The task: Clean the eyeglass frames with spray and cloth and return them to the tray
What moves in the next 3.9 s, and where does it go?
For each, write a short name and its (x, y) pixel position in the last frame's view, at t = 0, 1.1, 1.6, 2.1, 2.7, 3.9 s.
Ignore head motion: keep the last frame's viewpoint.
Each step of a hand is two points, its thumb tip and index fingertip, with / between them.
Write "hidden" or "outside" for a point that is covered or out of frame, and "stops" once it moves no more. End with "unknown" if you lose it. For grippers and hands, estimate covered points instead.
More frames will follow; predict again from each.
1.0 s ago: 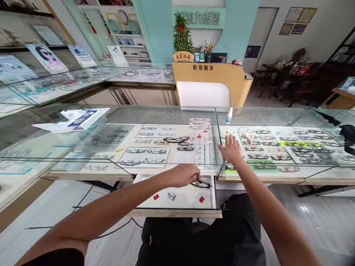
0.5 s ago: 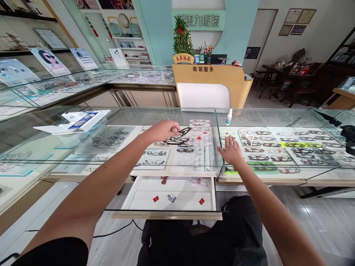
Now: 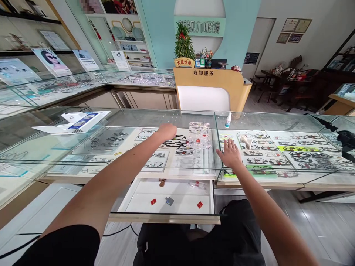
black eyeglass frames with red tag: (184, 152) hidden hidden (188, 163) (187, 153) (177, 133)

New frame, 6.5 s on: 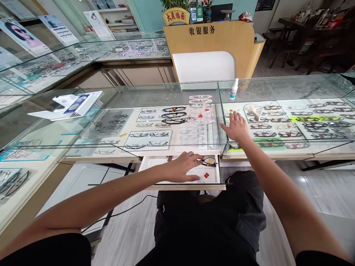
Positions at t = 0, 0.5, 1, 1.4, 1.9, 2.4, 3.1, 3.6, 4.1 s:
black eyeglass frames with yellow tag: (206, 161) (183, 95) (178, 101) stops
left hand: (201, 178)/(204, 168) (181, 109)/(181, 104) (178, 105)/(177, 107) (179, 103)/(181, 97) (198, 149)/(199, 143) (196, 168)/(197, 166) (194, 131)/(193, 130) unknown

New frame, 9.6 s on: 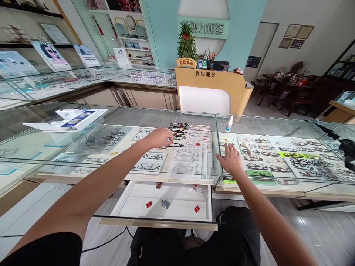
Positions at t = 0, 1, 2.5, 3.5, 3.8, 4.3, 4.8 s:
black eyeglass frames: (172, 145) (174, 142) (161, 143) stops
thin black eyeglass frames: (149, 166) (149, 166) (149, 166) (149, 166) (146, 169) (142, 175) (109, 196)
left hand: (171, 142)/(170, 145) (169, 141)/(168, 142) (116, 145)/(101, 142) (115, 145)/(99, 144) (114, 145)/(99, 144) (114, 144)/(95, 144) (115, 144)/(95, 144)
right hand: (217, 153)/(226, 145) (217, 153)/(226, 145) (173, 142)/(174, 144) (149, 169)/(151, 165) (148, 169)/(151, 167) (145, 176)/(146, 178) (122, 196)/(125, 198)

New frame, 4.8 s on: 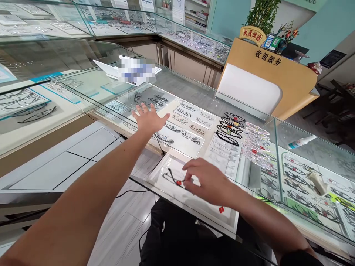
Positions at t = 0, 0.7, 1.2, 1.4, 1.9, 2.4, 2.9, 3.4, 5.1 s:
thin black eyeglass frames: (174, 179) (187, 124) (192, 127) stops
thin black eyeglass frames: (191, 137) (191, 137) (191, 137) (191, 137) (190, 138) (186, 145) (185, 146) (190, 114) (194, 118)
right hand: (184, 183)/(187, 188) (192, 125)/(194, 128) (171, 147)/(175, 148) (168, 176)/(169, 174) (187, 147)/(189, 142) (186, 153)/(187, 147) (192, 164)/(191, 153) (194, 116)/(199, 123) unknown

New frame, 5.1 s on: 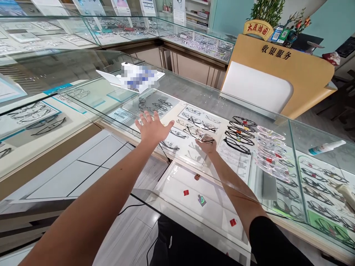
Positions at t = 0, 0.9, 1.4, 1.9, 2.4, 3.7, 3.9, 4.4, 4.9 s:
thin round eyeglass frames with red tag: hidden hidden (191, 202) (207, 110) (200, 114) (208, 118) stops

